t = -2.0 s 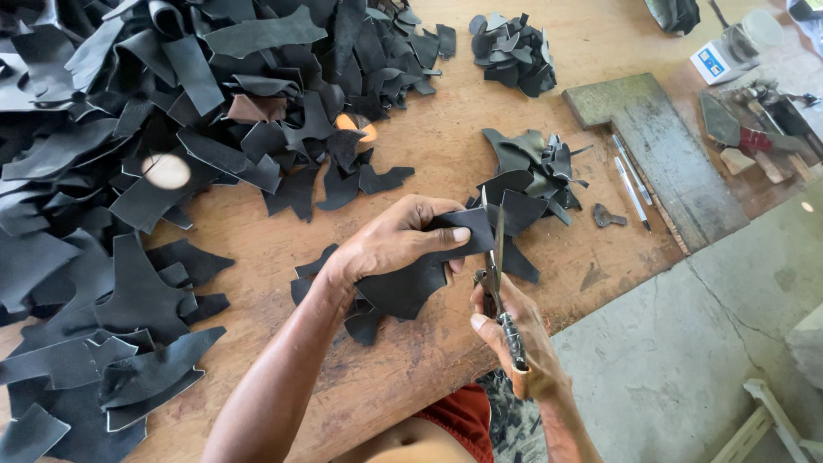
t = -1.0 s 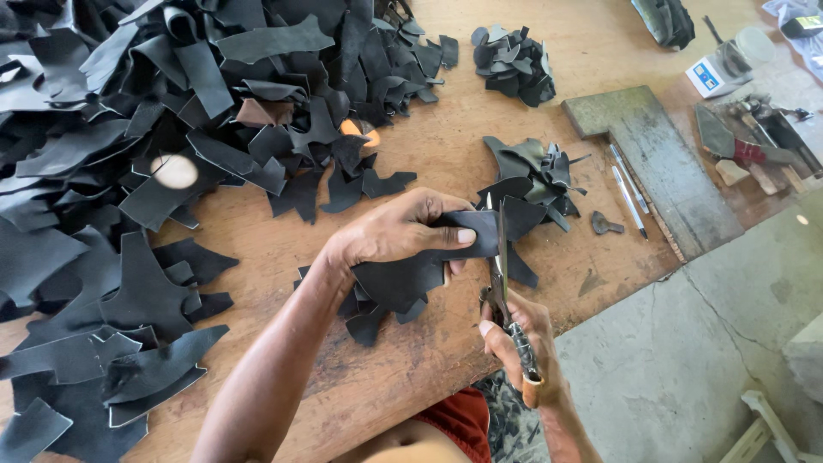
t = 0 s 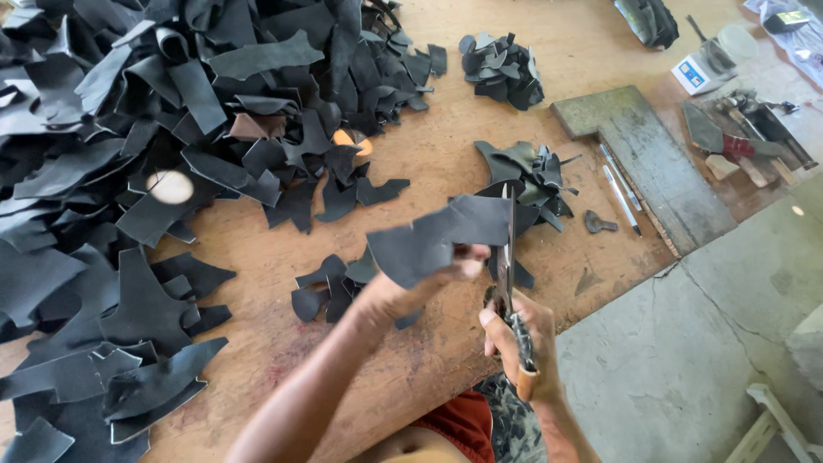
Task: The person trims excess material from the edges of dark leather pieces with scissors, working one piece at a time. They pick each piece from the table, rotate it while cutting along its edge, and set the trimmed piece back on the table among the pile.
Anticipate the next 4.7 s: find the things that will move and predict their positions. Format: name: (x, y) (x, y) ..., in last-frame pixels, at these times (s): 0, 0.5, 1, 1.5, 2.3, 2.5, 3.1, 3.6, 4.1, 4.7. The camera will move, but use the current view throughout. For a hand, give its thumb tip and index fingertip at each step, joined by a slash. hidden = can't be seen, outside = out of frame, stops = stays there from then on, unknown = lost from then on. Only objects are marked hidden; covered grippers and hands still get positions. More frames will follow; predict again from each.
large metal scissors with wrapped handles: (507, 293) (499, 293) (500, 281) (505, 284) (510, 284) (512, 285) (507, 304) (513, 311) (496, 296) (496, 290)
dark fan-shaped leather piece: (435, 240) (429, 232) (429, 234) (430, 225) (439, 227) (439, 223) (442, 234) (451, 184) (464, 176) (468, 176)
left hand: (477, 262)/(485, 247) (480, 223)/(484, 247) (478, 221)/(481, 242) (483, 221)/(480, 252) (492, 229)/(487, 249) (492, 232)/(488, 241) (489, 248)/(488, 248) (477, 243)/(479, 241) stops
right hand: (487, 313)/(487, 326) (475, 310)/(475, 314) (480, 298)/(474, 293) (488, 305)/(488, 314) (490, 302)/(489, 308) (493, 306)/(493, 312) (489, 325)/(490, 338) (494, 337)/(490, 335) (473, 320)/(475, 308) (477, 314)/(476, 307)

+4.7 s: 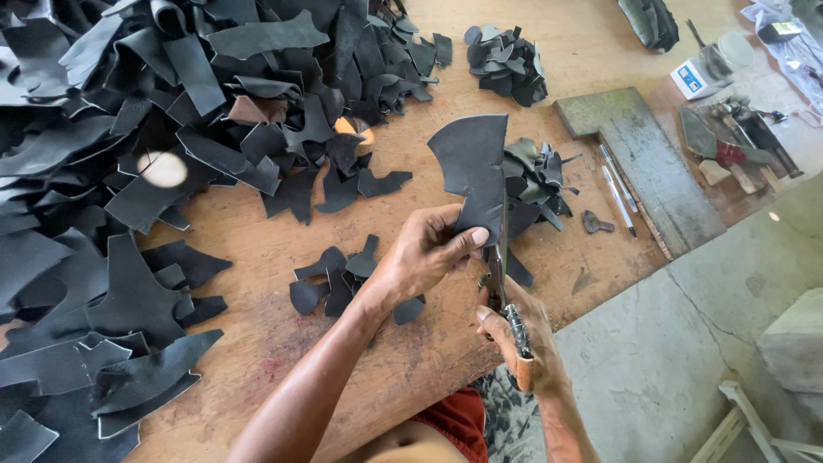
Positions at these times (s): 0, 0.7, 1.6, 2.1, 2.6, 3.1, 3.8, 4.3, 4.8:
large metal scissors with wrapped handles: (499, 287) (502, 286) (501, 296) (497, 284) (501, 289) (505, 292) (505, 300) (507, 295) (512, 298)
dark fan-shaped leather piece: (477, 171) (482, 169) (485, 171) (497, 169) (513, 170) (528, 175) (528, 188) (531, 191) (540, 191)
left hand: (485, 233)/(492, 232) (483, 225)/(492, 235) (479, 227)/(485, 238) (480, 224)/(489, 228) (484, 224)/(493, 232) (489, 229)/(497, 229) (487, 233)/(485, 243) (493, 238)/(489, 232) (501, 239)/(498, 236)
right hand: (479, 311)/(477, 304) (481, 310)/(480, 304) (484, 317)/(483, 324) (480, 304)/(474, 306) (483, 310)/(474, 266) (490, 314)/(488, 318) (496, 322)/(495, 329) (492, 317)/(487, 309) (497, 321)/(491, 310)

